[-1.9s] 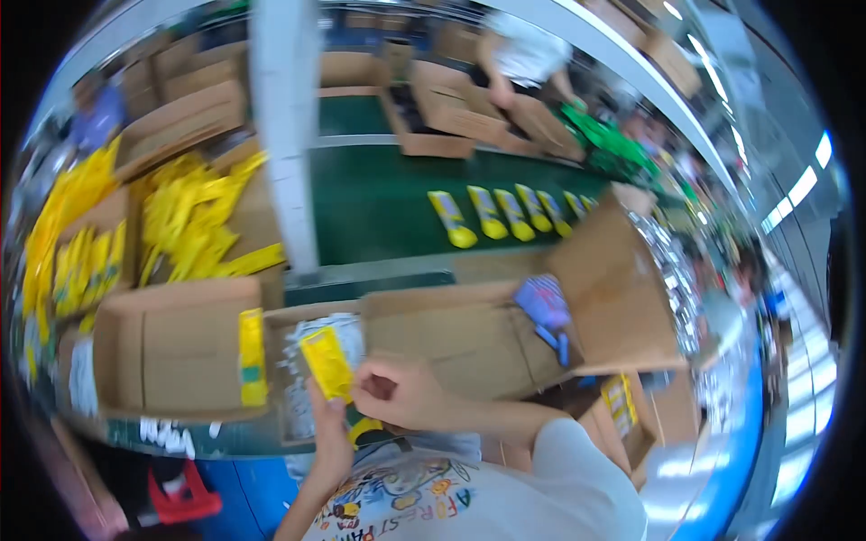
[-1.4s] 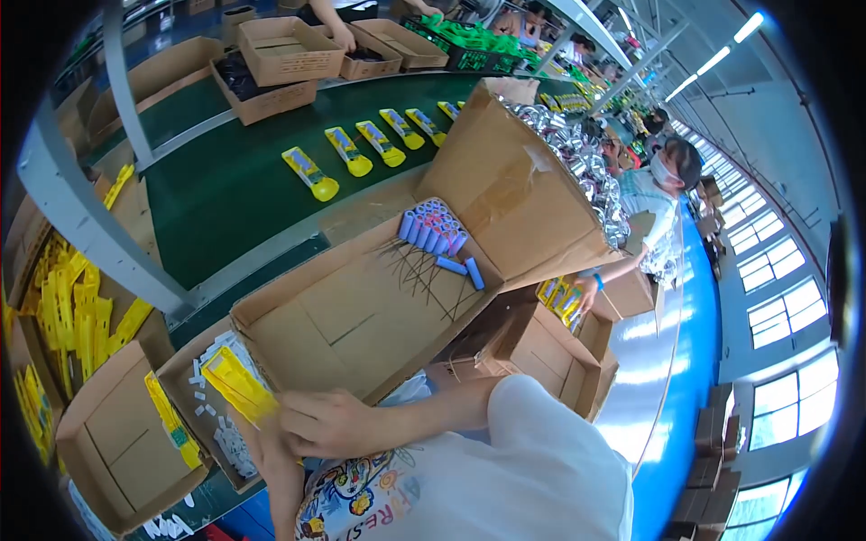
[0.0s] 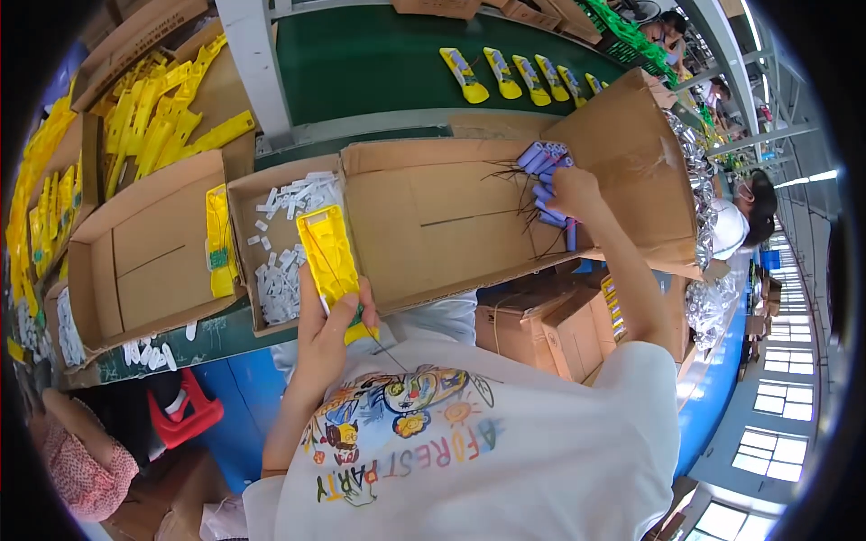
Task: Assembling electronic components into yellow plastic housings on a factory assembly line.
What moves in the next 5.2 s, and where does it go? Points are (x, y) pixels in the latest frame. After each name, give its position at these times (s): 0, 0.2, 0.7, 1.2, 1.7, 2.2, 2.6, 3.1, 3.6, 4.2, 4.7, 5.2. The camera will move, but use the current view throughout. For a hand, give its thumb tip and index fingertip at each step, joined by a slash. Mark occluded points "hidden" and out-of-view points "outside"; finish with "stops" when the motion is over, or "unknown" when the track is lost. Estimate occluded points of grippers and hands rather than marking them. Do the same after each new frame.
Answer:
yellow plastic housing: (334, 268) (351, 266) (380, 247) (242, 293) (258, 300) (281, 297) (304, 282) (440, 46) (449, 77) stops
yellow plastic housing: (219, 241) (219, 241) (219, 241) (219, 241) (219, 241) (219, 241) (219, 241) (216, 239) (269, 221) (321, 235) (361, 253) (401, 245)
purple battery with wires: (551, 212) (504, 198) (412, 255) (235, 284) (251, 286) (278, 279) (304, 265) (448, 28) (448, 68) stops
purple battery with wires: hidden hidden hidden hidden hidden hidden hidden hidden hidden hidden (537, 219) (438, 241)
small white plastic clip: hidden hidden hidden hidden hidden (292, 218) (275, 235) hidden hidden hidden hidden hidden
left hand: (353, 294)/(339, 259) (367, 291)/(359, 256) (391, 289)/(364, 236) (267, 306)/(248, 274) (265, 320)/(253, 274) (269, 305)/(278, 273) (305, 291)/(309, 265) (216, 260)/(199, 246) (312, 255)/(277, 212) (336, 271)/(313, 225) (370, 280)/(371, 247) (414, 282)/(397, 239)
right hand: (549, 194)/(559, 186) (508, 217)/(504, 211) (397, 280)/(412, 271) (292, 217)/(295, 207) (304, 209)/(301, 201) (304, 218)/(298, 209) (289, 239)/(282, 220) (447, 1)/outside (314, 199)/(294, 191) (335, 259)/(332, 253) (541, 224)/(540, 210) (407, 242)/(425, 233)

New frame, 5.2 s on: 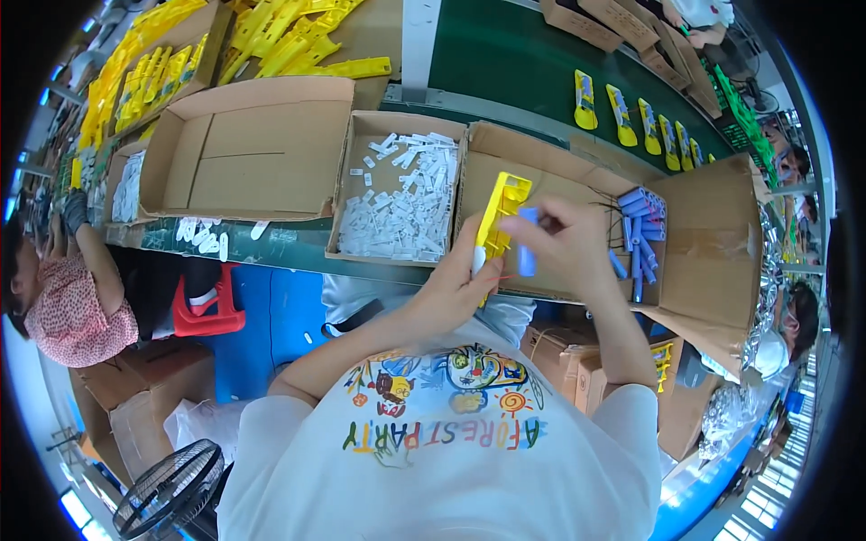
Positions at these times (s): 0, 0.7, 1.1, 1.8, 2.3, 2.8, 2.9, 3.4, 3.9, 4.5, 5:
yellow plastic housing: (497, 227) (413, 203) (414, 212) (385, 213) (414, 213) (596, 95) stops
yellow plastic housing: hidden hidden hidden hidden hidden hidden hidden (210, 55) (210, 55) (217, 142) (315, 145)
shallow empty cardboard tray: (246, 151) (246, 151) (246, 151) (246, 151) (246, 151) (242, 169) (242, 166) (223, 160) (200, 35) stops
cardboard tray of yellow housings: (165, 74) (165, 74) (165, 74) (165, 74) (165, 74) (165, 74) (165, 74) (165, 74) (171, 78) (200, 124) (237, 144)
purple battery with wires: (526, 241) (431, 199) (433, 203) (392, 199) (418, 204) (598, 87) stops
small white plastic clip: hidden hidden hidden (388, 161) (405, 153) hidden hidden hidden hidden hidden hidden
left hand: (499, 263)/(498, 218) (430, 223)/(418, 192) (400, 225)/(410, 199) (380, 218)/(388, 199) (418, 226)/(426, 198) (229, 229)/(210, 235) (256, 223)/(234, 224) (187, 254)/(192, 234) (182, 101)/(186, 122) (212, 213)/(219, 202) (284, 212)/(287, 217)
right hand: (510, 221)/(526, 222) (407, 163)/(420, 175) (407, 157)/(420, 168) (407, 159)/(400, 151) (415, 152)/(408, 145) (585, 72)/(583, 70) (600, 75)/(604, 77) (601, 84)/(614, 73) (573, 145)/(568, 122) (567, 179)/(560, 166) (554, 200)/(547, 186)

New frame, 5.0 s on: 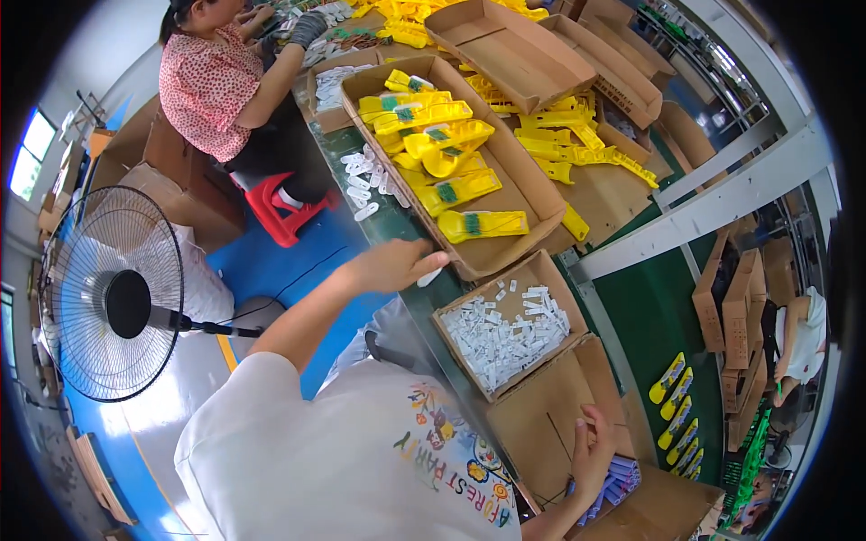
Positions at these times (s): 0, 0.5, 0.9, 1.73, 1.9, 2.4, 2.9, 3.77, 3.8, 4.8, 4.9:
yellow plastic housing: (422, 116) (464, 97) (539, 225) (533, 354) (537, 378) (519, 392) (474, 308) (491, 343) (491, 345) (671, 370) (671, 370)
yellow plastic housing: (483, 225) (483, 225) (483, 225) (483, 225) (483, 225) (483, 225) (483, 225) (483, 225) (483, 225) (550, 306) (553, 357)
purple battery with wires: hidden hidden hidden hidden (567, 485) (552, 383) (500, 295) (513, 336) (514, 338) (678, 366) (678, 366)
left hand: (435, 250)/(427, 251) (449, 115)/(449, 90) (544, 250)/(549, 232) (523, 379)/(541, 368) (529, 386)/(547, 377) (508, 404)/(534, 392) (464, 319)/(487, 300) (494, 347)/(505, 337) (495, 351)/(506, 339) (535, 345)/(550, 301) (514, 382)/(544, 348)
right hand: (584, 423)/(588, 410) (557, 417)/(558, 408) (540, 383)/(549, 370) (559, 446)/(569, 446) (566, 489)/(575, 481) (508, 421)/(518, 391) (524, 322)/(524, 316) (531, 319)/(537, 332) (531, 321)/(536, 333) (573, 377)/(580, 354) (639, 340)/(615, 318)

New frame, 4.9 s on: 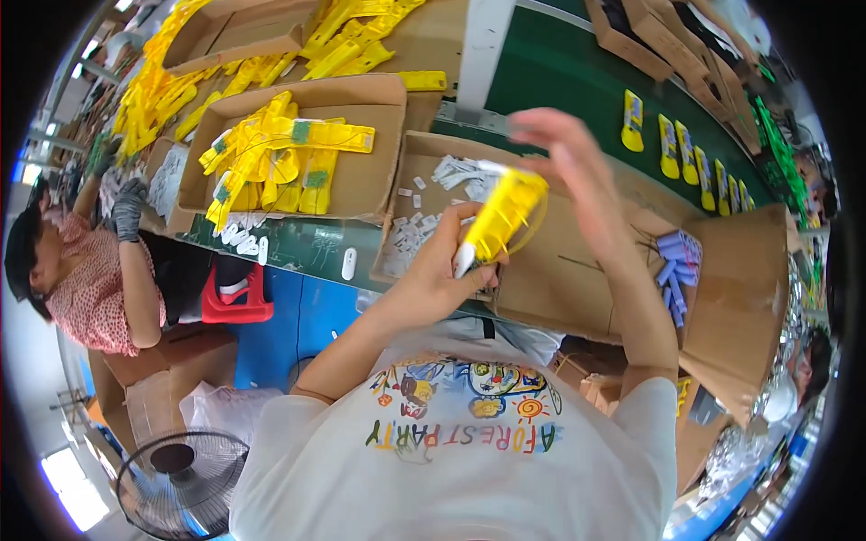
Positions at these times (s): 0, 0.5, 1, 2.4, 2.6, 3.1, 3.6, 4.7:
yellow plastic housing: (502, 219) (497, 239) (507, 239) (399, 244) (399, 249) (425, 247) (503, 208) (631, 127)
yellow plastic housing: (318, 134) (318, 134) (318, 134) (318, 134) (318, 134) (318, 134) (318, 134) (470, 215)
purple battery with wires: hidden hidden (621, 275) (389, 228) (389, 232) (420, 232) (516, 192) (633, 116)
small white plastic clip: hidden hidden hidden hidden (450, 156) (436, 200) hidden hidden
left hand: (491, 271)/(490, 216) (504, 292)/(497, 217) (496, 253)/(501, 221) (403, 292)/(400, 211) (382, 299)/(406, 215) (426, 253)/(424, 219) (463, 265)/(470, 208) (470, 226)/(471, 194)
right hand: (566, 133)/(524, 132) (549, 189)/(519, 187) (510, 267)/(525, 265) (471, 176)/(462, 170) (471, 169)/(464, 165) (452, 206)/(442, 184) (529, 142)/(516, 134) (480, 244)/(490, 243)

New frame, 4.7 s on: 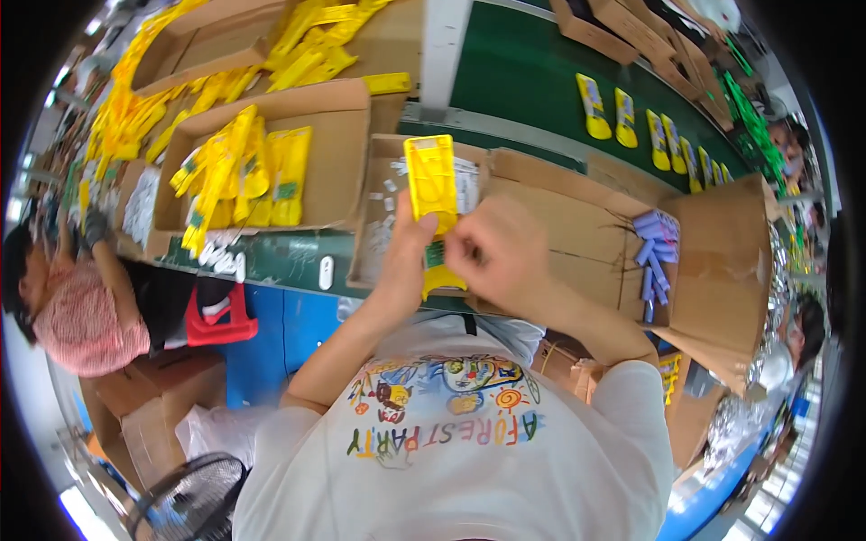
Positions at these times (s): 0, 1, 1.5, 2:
yellow plastic housing: (434, 210) (482, 243) (382, 233) (381, 229)
purple battery with wires: hidden (488, 240) (362, 217) (357, 219)
left hand: (434, 219)/(433, 188) (476, 276)/(483, 226) (377, 249)/(369, 214) (384, 244)/(364, 216)
right hand: (447, 236)/(456, 235) (490, 240)/(497, 227) (409, 159)/(406, 151) (412, 180)/(410, 179)

